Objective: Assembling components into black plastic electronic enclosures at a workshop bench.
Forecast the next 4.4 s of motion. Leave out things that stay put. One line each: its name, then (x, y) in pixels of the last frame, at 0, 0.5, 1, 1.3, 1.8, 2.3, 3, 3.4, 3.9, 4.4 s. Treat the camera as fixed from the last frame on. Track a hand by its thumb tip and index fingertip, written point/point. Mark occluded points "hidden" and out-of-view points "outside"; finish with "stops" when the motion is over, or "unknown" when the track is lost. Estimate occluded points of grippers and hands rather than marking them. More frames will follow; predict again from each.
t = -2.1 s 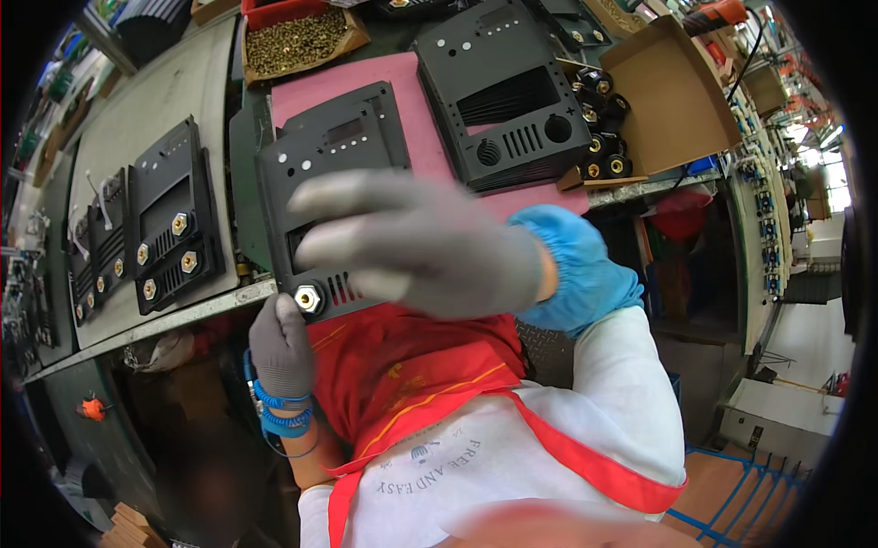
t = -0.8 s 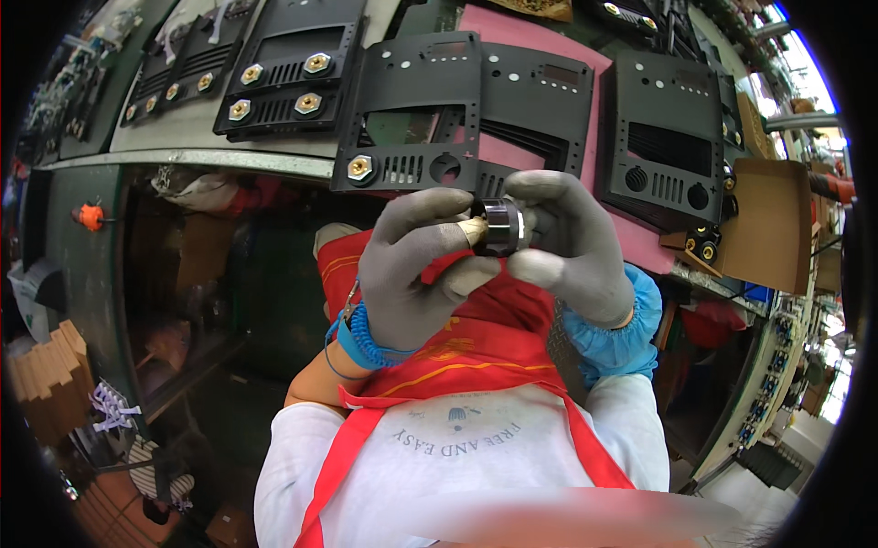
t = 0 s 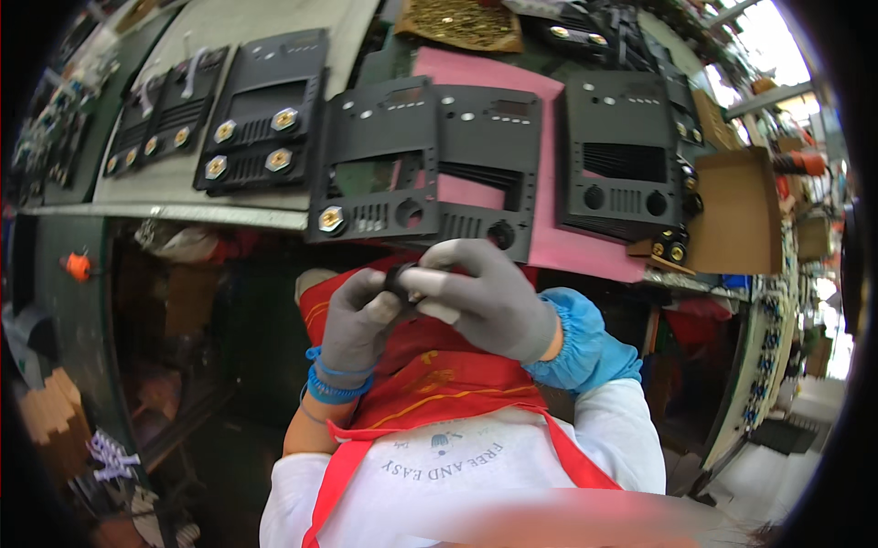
black plastic enclosure panel: (379, 155) (379, 155) (379, 155) (379, 155) (368, 202) (364, 200) (382, 191) (401, 185) (412, 184) (414, 183)
black and brass socket connector: (398, 284) (395, 303) (390, 288) (397, 286) (396, 276) (380, 269) (414, 256) (428, 258) (445, 260) (445, 261)
silver hex nut with black collar: (410, 288) (394, 306) (396, 290) (403, 257) (380, 216) (380, 240) (405, 257) (418, 260) (434, 263) (432, 265)
left hand: (387, 300)/(386, 277) (354, 314)/(396, 276) (364, 301)/(400, 276) (364, 287)/(400, 278) (367, 284)/(397, 265) (343, 284)/(382, 258) (383, 247)/(419, 239) (427, 271)/(422, 245) (412, 251)/(437, 243) (415, 255)/(432, 240)
right hand: (427, 312)/(408, 284) (455, 273)/(446, 250) (411, 331)/(403, 295) (410, 286)/(411, 261) (389, 235)/(391, 215) (394, 265)/(398, 239) (428, 274)/(405, 253) (427, 279)/(425, 250) (447, 277)/(454, 240) (449, 283)/(439, 251)

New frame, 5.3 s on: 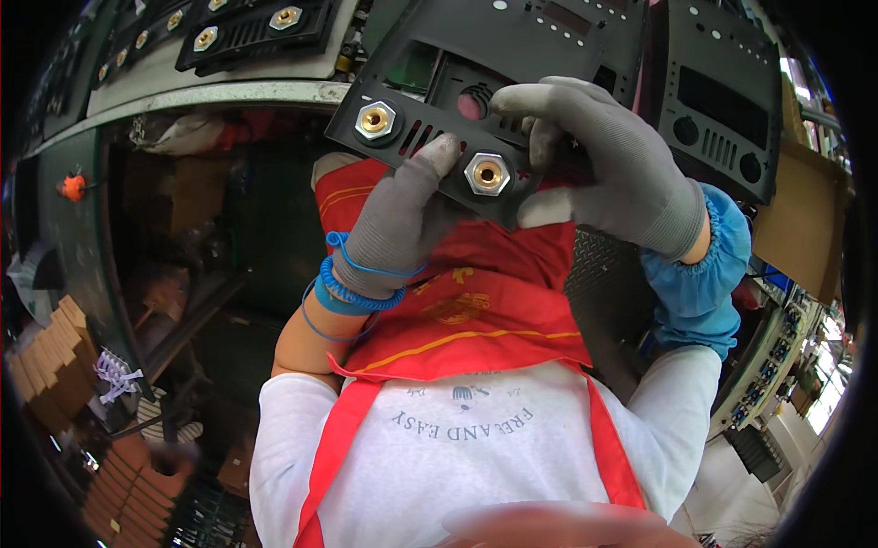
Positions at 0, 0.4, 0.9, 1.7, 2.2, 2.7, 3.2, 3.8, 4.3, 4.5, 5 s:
black plastic enclosure panel: (483, 63) (488, 67) (493, 68) (484, 83) (513, 103) (507, 101) (506, 98) (513, 86) (508, 66) (470, 19) outside
black and brass socket connector: (487, 174) (480, 180) (485, 185) (443, 217) (454, 246) (461, 232) hidden hidden (495, 177) (469, 160) outside
silver hex nut with black collar: (487, 174) (482, 178) (488, 186) (468, 210) (484, 244) (488, 231) (481, 214) (489, 193) (494, 178) (469, 160) outside
left hand: (445, 132)/(494, 133) (434, 134)/(484, 136) (460, 158)/(491, 144) (423, 224)/(426, 171) (459, 268)/(472, 202) (427, 237)/(449, 177) (444, 228)/(463, 171) (463, 214)/(480, 165) (423, 134)/(456, 151) (358, 115)/(407, 125) (213, 18)/(261, 22)
right hand: (541, 239)/(485, 115) (527, 212)/(464, 119) (520, 223)/(475, 163) (539, 254)/(492, 165) (501, 276)/(451, 188) (519, 258)/(464, 196) (529, 252)/(488, 213) (513, 224)/(477, 205) (525, 191)/(500, 151) (762, 187)/(789, 163) (745, 208)/(758, 193)

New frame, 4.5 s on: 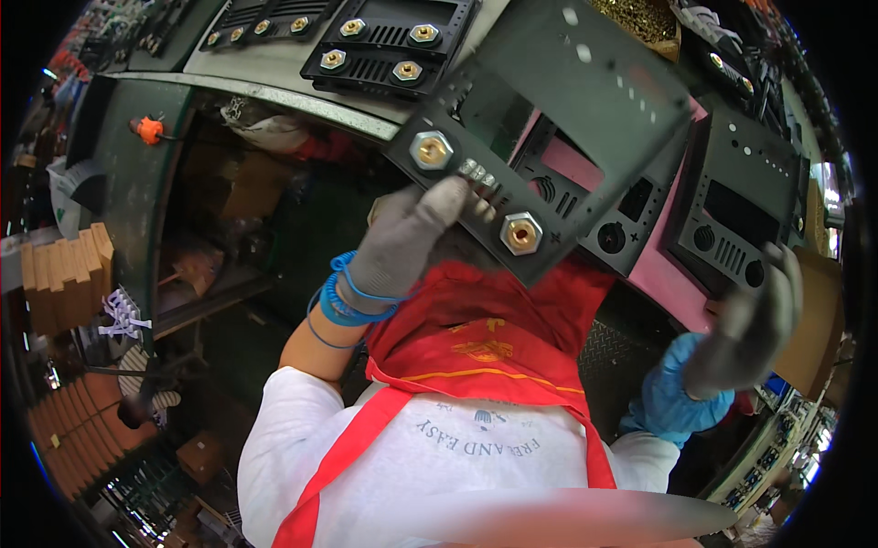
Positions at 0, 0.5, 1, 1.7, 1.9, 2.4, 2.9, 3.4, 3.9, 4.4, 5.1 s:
black plastic enclosure panel: (546, 121) (396, 19) (396, 27) (394, 19) stops
black plastic enclosure panel: (624, 178) (624, 178) (624, 178) (624, 178) (624, 178) (624, 178) (624, 178) (624, 178) (624, 178) (591, 176) (590, 171)
black and brass socket connector: (521, 234) (405, 55) stops
silver hex nut with black collar: (521, 234) (405, 55) stops
black and brass socket connector: hidden hidden hidden (726, 319) (614, 243) (544, 217) (515, 230) (515, 251) (510, 244) (521, 231) hidden
silver hex nut with black collar: hidden hidden hidden hidden hidden (558, 220) (536, 236) (514, 252) (554, 244) (581, 203) (532, 224)
left hand: (448, 177)/(479, 194) (341, 47)/(377, 65) (344, 44)/(366, 82) (341, 47)/(356, 103) (523, 256)/(521, 210) (524, 235)/(535, 214) (479, 222)/(495, 209) (453, 229)/(516, 233) (470, 231)/(515, 244) (478, 224)/(521, 226) (489, 214)/(539, 224)
right hand: (750, 283)/(775, 261) (752, 310)/(767, 296) (756, 312)/(758, 302) (759, 318)/(723, 260) (665, 247)/(604, 201) (549, 263)/(565, 228) (535, 271)/(522, 254) (602, 239)/(612, 209) (536, 278)/(566, 247) (579, 227)/(592, 209) (544, 252)/(548, 224)

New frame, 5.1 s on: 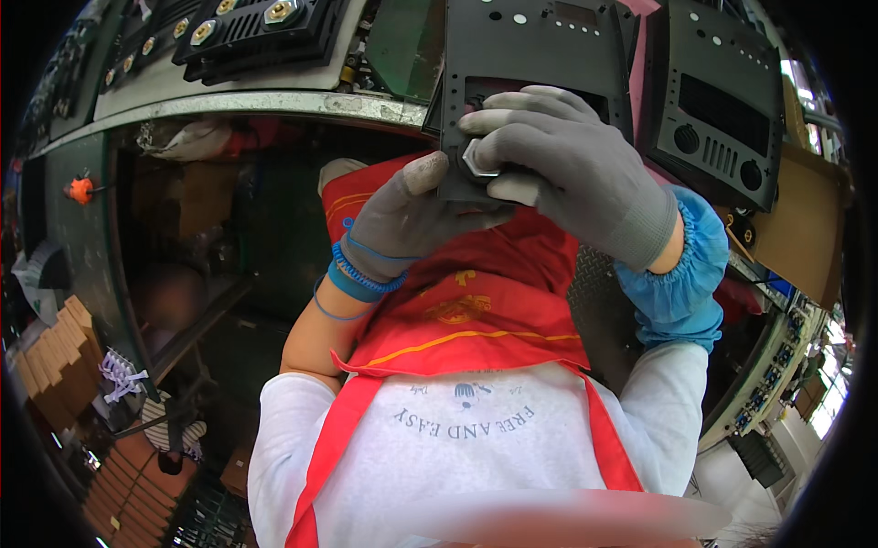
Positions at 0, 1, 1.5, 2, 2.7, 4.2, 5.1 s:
black plastic enclosure panel: (538, 79) (546, 89) (549, 89) (549, 86) (553, 94) (550, 96) (572, 92)
black and brass socket connector: hidden hidden hidden (511, 168) (498, 171) (485, 172) (500, 172)
silver hex nut with black collar: (480, 158) (493, 171) (506, 167) (506, 168) (500, 169) (488, 171) (500, 172)
left hand: (427, 156)/(492, 154) (444, 152)/(506, 152) (458, 153)/(505, 157) (453, 157)/(508, 155) (443, 147)/(501, 147) (431, 141)/(490, 134) (449, 157)/(502, 143)
right hand: (502, 187)/(499, 153) (523, 196)/(505, 169) (534, 207)/(536, 164) (526, 187)/(542, 153) (528, 156)/(493, 117) (524, 174)/(480, 125) (520, 199)/(476, 153)

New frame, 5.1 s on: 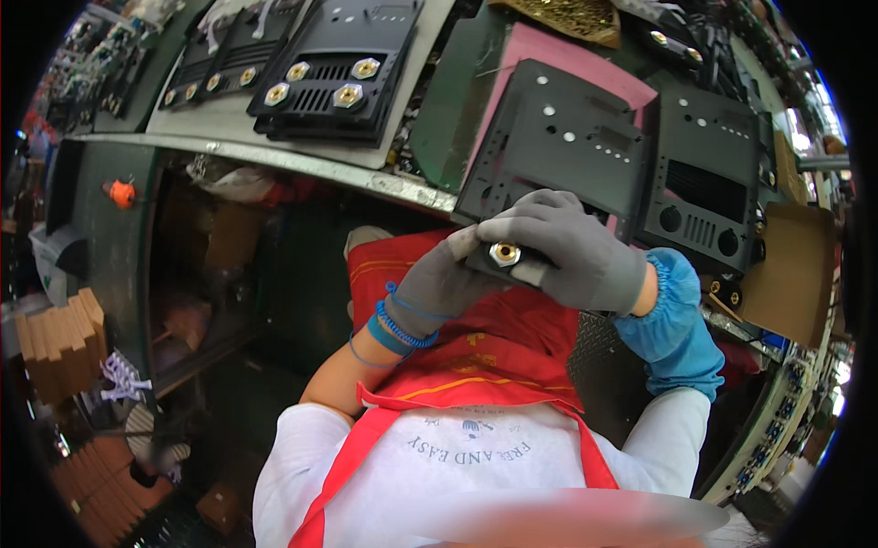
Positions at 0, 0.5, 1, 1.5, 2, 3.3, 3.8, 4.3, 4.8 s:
black plastic enclosure panel: (565, 185) (556, 187) (562, 192) (554, 192) (557, 193) (549, 186) (547, 194) (534, 193) (529, 189)
black and brass socket connector: (505, 252) (475, 237) (496, 255) (484, 252) (485, 250) hidden (435, 246) (432, 235) (457, 239)
silver hex nut with black collar: (505, 252) (481, 239) (501, 256) (489, 253) (491, 250) (478, 246) (435, 246) (432, 235) (457, 239)
left hand: (465, 238)/(509, 228) (437, 221)/(486, 216) (452, 228)/(500, 225) (450, 223)/(497, 219) (447, 224)/(493, 220) (426, 220)/(482, 210) (436, 230)/(426, 244) (433, 202)/(422, 207) (443, 207)/(421, 176)
right hand: (521, 275)/(486, 237) (490, 260)/(485, 227) (535, 259)/(484, 252) (510, 258)/(486, 240) (507, 252)/(500, 229) (505, 259)/(501, 236) (784, 217)/(786, 188) (749, 205)/(761, 206) (666, 288)/(673, 196)

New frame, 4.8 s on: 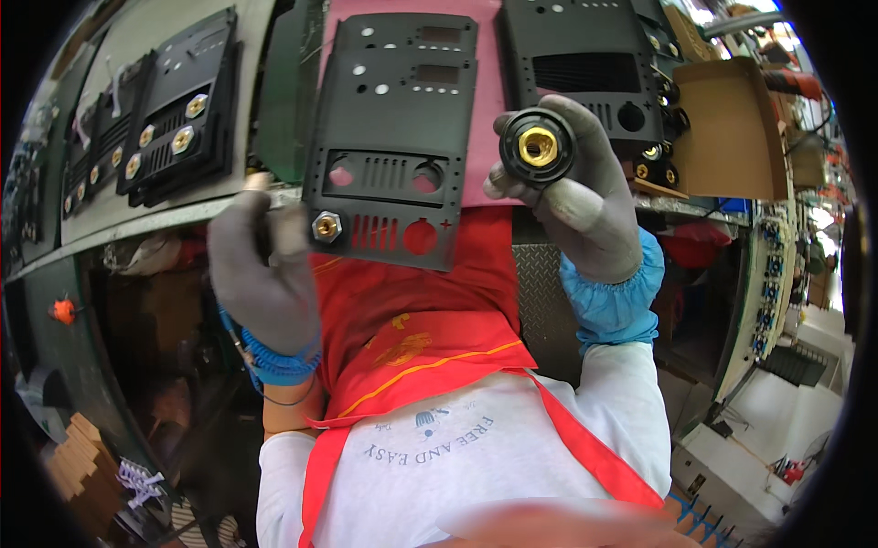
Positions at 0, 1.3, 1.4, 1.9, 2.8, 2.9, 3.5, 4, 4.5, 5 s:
black and brass socket connector: (538, 147) (371, 252) (379, 264) (369, 266) (430, 239) (430, 240) (424, 243) (431, 238) (439, 233) (446, 227)
silver hex nut with black collar: hidden (379, 249) (384, 267) (381, 265) (403, 146) (403, 145) (418, 225) (426, 231) stops
left hand: (288, 204)/(261, 184) (326, 267)/(374, 232) (328, 266)/(370, 233) (331, 260)/(376, 241) (392, 243)/(430, 217) (391, 241)/(431, 214) (427, 270)/(428, 222) (391, 217)/(427, 207) (420, 241)/(427, 215) (417, 232)/(435, 215)
right hand: (558, 192)/(535, 90) (405, 262)/(389, 197) (392, 297)/(371, 233) (398, 310)/(397, 273) (412, 172)/(416, 149) (412, 171)/(417, 149) (443, 245)/(432, 219) (459, 246)/(430, 229) (445, 246)/(443, 220) (456, 246)/(464, 203)

